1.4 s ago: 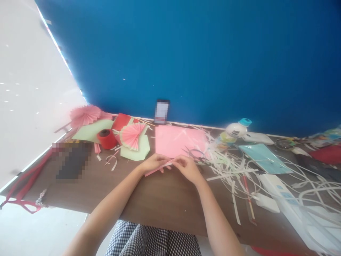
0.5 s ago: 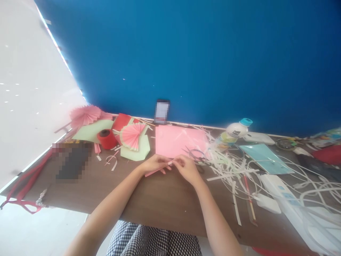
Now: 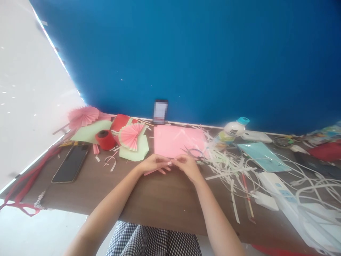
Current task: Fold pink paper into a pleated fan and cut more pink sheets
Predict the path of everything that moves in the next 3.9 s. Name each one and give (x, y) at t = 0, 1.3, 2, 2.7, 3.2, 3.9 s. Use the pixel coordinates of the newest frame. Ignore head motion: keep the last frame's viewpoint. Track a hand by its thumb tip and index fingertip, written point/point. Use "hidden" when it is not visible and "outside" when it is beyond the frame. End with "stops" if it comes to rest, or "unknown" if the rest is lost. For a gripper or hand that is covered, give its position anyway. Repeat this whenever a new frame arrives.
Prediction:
narrow pink paper strip: (160, 167) (166, 160) (166, 161) (166, 161) (165, 162) (173, 159)
right hand: (172, 160)/(174, 161) (172, 160)/(168, 158) (170, 160)/(168, 162) (169, 164)/(167, 166) (172, 164)/(167, 167) (189, 153)/(186, 155)

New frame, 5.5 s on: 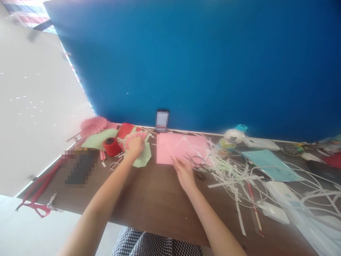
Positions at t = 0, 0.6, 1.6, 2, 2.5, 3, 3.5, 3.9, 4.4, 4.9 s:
narrow pink paper strip: (176, 160) (191, 148) (171, 162) stops
pink pleated fan with green edge: (135, 139) (170, 148) (163, 148) stops
left hand: (142, 142)/(141, 141) (163, 154)/(162, 152) (150, 155)/(151, 156) (150, 155)/(152, 156) (151, 156)/(152, 157) (153, 157)/(154, 157) (151, 156)/(152, 157) (152, 157)/(154, 157) (157, 162)/(160, 163) (162, 165)/(165, 165)
right hand: (175, 160)/(174, 156) (193, 157)/(194, 154) (174, 167)/(173, 170) (174, 167)/(174, 170) (174, 169)/(173, 171) (174, 168)/(173, 170) (175, 168)/(174, 170) (174, 168)/(173, 170) (173, 166)/(172, 167) (171, 166)/(170, 166)

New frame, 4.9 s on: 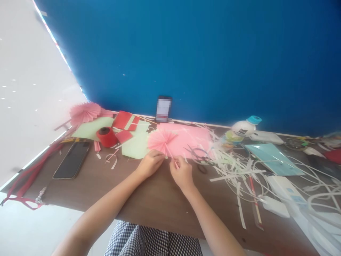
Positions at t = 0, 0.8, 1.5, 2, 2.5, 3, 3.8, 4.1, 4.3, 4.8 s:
narrow pink paper strip: (172, 155) (170, 155) (170, 154) (173, 151) (174, 146) (168, 148) (168, 154) (170, 154) (170, 154) (171, 157)
pink pleated fan with green edge: (164, 142) (162, 141) (162, 140) (161, 140) (159, 135) (151, 134) (151, 145) (152, 145) (153, 149) (153, 160)
left hand: (163, 158)/(167, 158) (165, 159)/(168, 159) (166, 160)/(172, 158) (145, 144)/(137, 136) (147, 141)/(143, 135) unknown
right hand: (173, 159)/(172, 159) (172, 160)/(170, 159) (172, 158)/(170, 158) (177, 156)/(175, 155) (180, 156)/(179, 153) (174, 158)/(173, 155) (177, 159)/(174, 157) (177, 159)/(174, 157) (177, 157)/(174, 157) (177, 161)/(174, 160)

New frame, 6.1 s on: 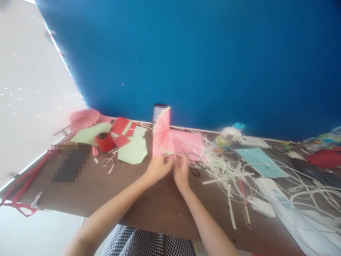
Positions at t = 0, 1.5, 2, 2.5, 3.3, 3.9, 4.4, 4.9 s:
narrow pink paper strip: (174, 150) hidden hidden hidden hidden hidden (142, 174) (143, 168)
pink pleated fan with green edge: (163, 133) (175, 153) (174, 145) (174, 143) (174, 143) (175, 146) (167, 157) (163, 146)
left hand: (171, 157)/(172, 160) (145, 152)/(152, 147) (148, 151)/(149, 147) (151, 152)/(151, 152) (158, 155)/(155, 150) (156, 161)/(157, 150) (152, 156)/(154, 154) (145, 145)/(146, 143)
right hand: (175, 157)/(175, 154) (199, 150)/(192, 150) (186, 155)/(191, 147) (183, 155)/(191, 145) (184, 154)/(195, 145) (186, 159)/(187, 153) (180, 163)/(182, 156) (177, 156)/(177, 155)

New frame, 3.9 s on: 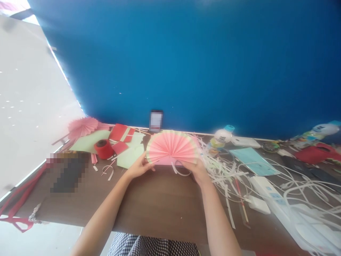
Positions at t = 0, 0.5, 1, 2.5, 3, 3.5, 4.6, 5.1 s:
narrow pink paper strip: hidden (142, 179) (142, 173) (145, 173) (149, 171) (149, 170) hidden hidden
pink pleated fan with green edge: (172, 149) (165, 161) (160, 150) (165, 153) (167, 150) (166, 149) (170, 143) (172, 148)
left hand: (155, 165)/(155, 154) (151, 160)/(152, 159) (143, 150)/(144, 148) (163, 144)/(158, 145) (161, 139)/(158, 140) (161, 139)/(159, 134) (162, 140)/(164, 140) (166, 149)/(172, 148)
right hand: (183, 162)/(184, 156) (178, 166)/(179, 159) (174, 159)/(175, 158) (184, 157)/(183, 155) (188, 156)/(188, 157) (186, 157)/(186, 155) (187, 155)/(200, 142) (180, 153)/(177, 156)

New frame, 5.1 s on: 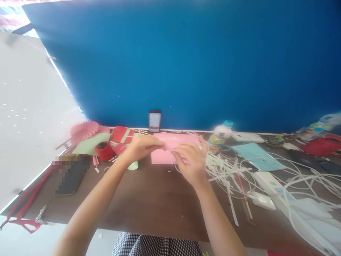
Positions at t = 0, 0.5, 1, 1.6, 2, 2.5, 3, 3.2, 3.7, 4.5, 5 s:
pink pleated fan with green edge: (168, 146) (168, 146) (168, 148) (173, 151) (173, 157) (171, 158) (171, 160) (170, 159) (166, 157) (166, 141) (163, 144)
left hand: (162, 147)/(167, 147) (159, 150)/(165, 151) (156, 154)/(158, 156) (169, 161)/(173, 140) (165, 158)/(171, 159) (162, 155)/(168, 156) (158, 161)/(166, 163) (158, 173)/(168, 178) (156, 149)/(161, 136) (156, 159)/(159, 160) (155, 161)/(153, 169)
right hand: (175, 151)/(173, 154) (177, 154)/(175, 157) (182, 158)/(192, 151) (181, 155)/(178, 153) (181, 163)/(175, 163) (183, 160)/(176, 160) (186, 165)/(177, 163) (187, 173)/(178, 169) (183, 160)/(181, 155) (181, 152)/(183, 151) (176, 156)/(183, 150)

